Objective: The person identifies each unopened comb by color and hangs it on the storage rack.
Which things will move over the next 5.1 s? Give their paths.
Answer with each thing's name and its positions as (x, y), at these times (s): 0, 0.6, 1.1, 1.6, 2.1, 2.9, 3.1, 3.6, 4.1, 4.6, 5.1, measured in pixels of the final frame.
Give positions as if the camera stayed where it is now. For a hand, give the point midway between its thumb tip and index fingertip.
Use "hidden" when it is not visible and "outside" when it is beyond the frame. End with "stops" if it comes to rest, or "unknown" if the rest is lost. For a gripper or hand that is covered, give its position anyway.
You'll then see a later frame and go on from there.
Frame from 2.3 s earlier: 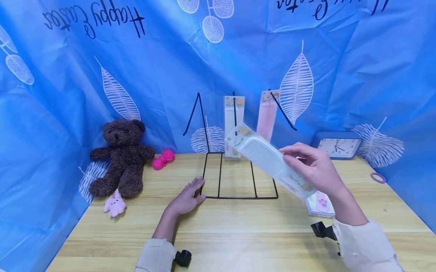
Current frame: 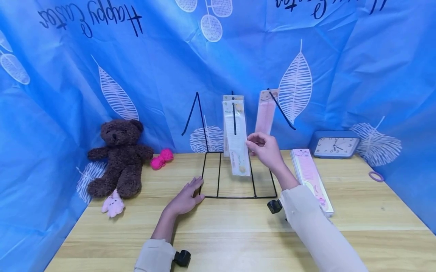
packaged white comb: (237, 138) (236, 135) (235, 132) (233, 128) stops
packaged pink comb: (313, 181) (313, 181) (313, 181) (313, 181) (313, 181) (313, 181) (313, 181) (313, 181) (319, 179) (322, 180) (324, 177)
right hand: (247, 142) (245, 138) (244, 135) (248, 142) (267, 152) (298, 160) (307, 161) (320, 168) (319, 176) (322, 177) (323, 170)

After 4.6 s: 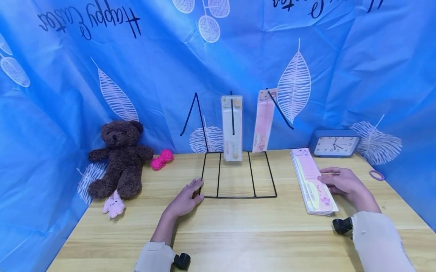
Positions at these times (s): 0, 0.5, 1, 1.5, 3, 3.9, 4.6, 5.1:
packaged pink comb: (315, 180) (316, 176) (317, 166) (316, 157) (320, 143) (311, 154) (298, 157) (285, 150)
right hand: (322, 177) (323, 170) (326, 161) (327, 155) (336, 147) (329, 156) (316, 160) (301, 157)

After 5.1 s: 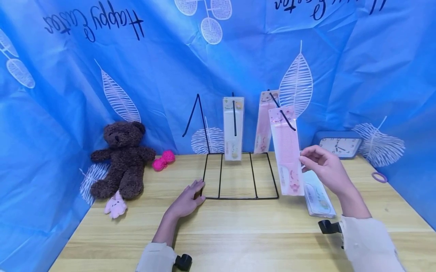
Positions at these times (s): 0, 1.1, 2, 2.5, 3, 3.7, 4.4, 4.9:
packaged pink comb: (287, 151) (279, 139) (270, 129) (267, 124) stops
right hand: (302, 158) (291, 143) (281, 135) (283, 136) (295, 148) (313, 164) (319, 173) (321, 178)

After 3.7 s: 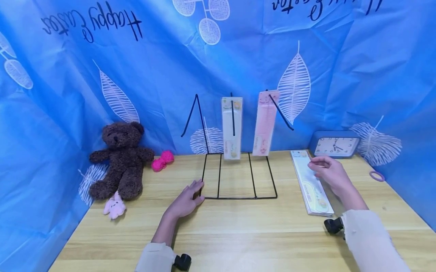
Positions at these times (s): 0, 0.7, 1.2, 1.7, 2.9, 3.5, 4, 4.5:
packaged white comb: (311, 183) (311, 183) (310, 182) (313, 181) (310, 155) (307, 142) (307, 132) (306, 128)
right hand: (311, 163) (317, 172) (319, 177) (323, 174) (324, 151) (326, 141) (330, 132) (332, 130)

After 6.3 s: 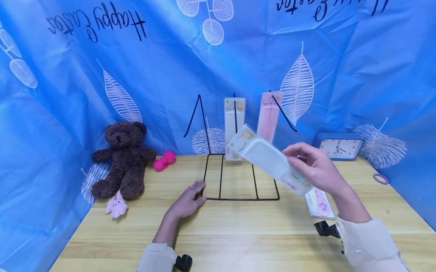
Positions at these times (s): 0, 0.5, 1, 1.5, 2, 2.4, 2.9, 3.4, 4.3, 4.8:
packaged white comb: (270, 160) (269, 159) (262, 163) (248, 167) (245, 162) (241, 154) (238, 145) (236, 137) (234, 131) (234, 131)
right hand: (288, 157) (285, 157) (277, 163) (262, 169) (256, 164) (252, 158) (248, 149) (246, 144) (251, 146) (274, 152)

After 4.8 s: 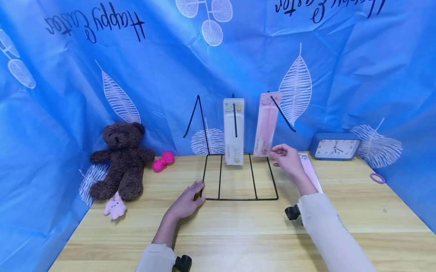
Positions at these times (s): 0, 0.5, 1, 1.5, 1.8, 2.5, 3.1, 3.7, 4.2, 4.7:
packaged pink comb: (313, 177) (313, 177) (313, 177) (313, 177) (312, 183) (314, 184) (316, 176) (318, 155) (323, 145) (322, 149)
right hand: (272, 152) (300, 154) (311, 160) (314, 168) (316, 174) (320, 173) (317, 161) (325, 143) (333, 138) (331, 144)

